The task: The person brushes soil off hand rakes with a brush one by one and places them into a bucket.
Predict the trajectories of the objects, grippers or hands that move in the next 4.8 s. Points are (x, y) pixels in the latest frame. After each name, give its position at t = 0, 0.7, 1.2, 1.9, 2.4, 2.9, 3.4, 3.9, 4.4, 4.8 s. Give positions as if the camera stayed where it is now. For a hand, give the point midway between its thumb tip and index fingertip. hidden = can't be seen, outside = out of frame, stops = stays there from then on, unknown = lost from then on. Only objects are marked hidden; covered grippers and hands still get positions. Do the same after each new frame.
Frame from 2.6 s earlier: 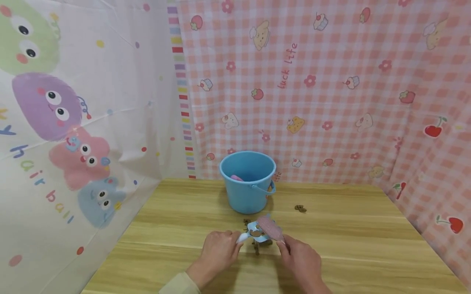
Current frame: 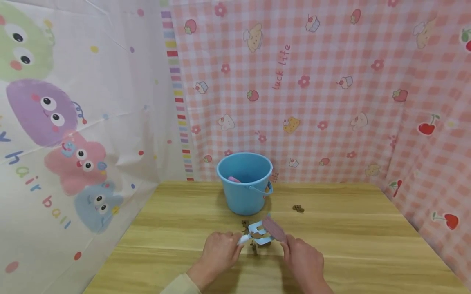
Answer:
pink brush: (277, 233) (279, 231) (278, 232) (275, 233) (274, 233) (271, 234) (266, 235) (270, 233) (275, 232) (270, 233)
right hand: (280, 238) (280, 236) (281, 239) (276, 239) (277, 237) (274, 238) (269, 240) (273, 240) stops

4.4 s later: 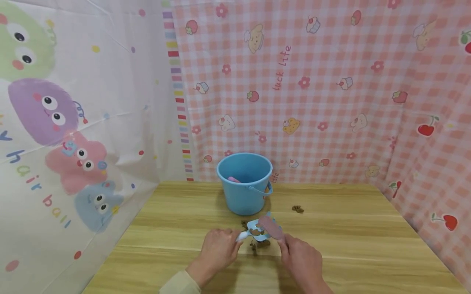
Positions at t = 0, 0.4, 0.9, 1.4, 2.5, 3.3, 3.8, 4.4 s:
pink brush: (274, 232) (270, 233) (266, 232) (274, 232) (264, 232) (265, 233) (266, 233) (270, 232)

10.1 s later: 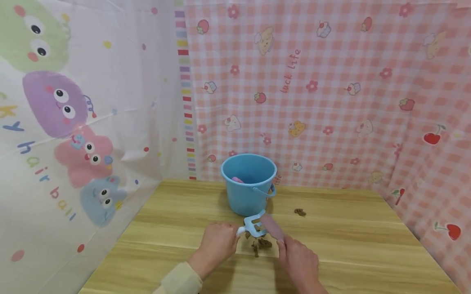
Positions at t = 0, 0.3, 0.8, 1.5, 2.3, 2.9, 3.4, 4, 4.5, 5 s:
light blue hand rake: (247, 226) (247, 228) (252, 231) (243, 226) (243, 197) (252, 202) (246, 193) (239, 176) (238, 168) (238, 166)
pink brush: (275, 230) (271, 234) (264, 231) (293, 226) (294, 226) (282, 218) (297, 223) (299, 227) (299, 230) (301, 231)
left hand: (234, 232) (235, 234) (238, 236) (230, 232) (232, 206) (240, 211) (235, 202) (228, 181) (228, 173) (229, 172)
right hand: (276, 237) (274, 240) (270, 240) (293, 233) (294, 231) (282, 226) (298, 230) (301, 234) (300, 238) (302, 239)

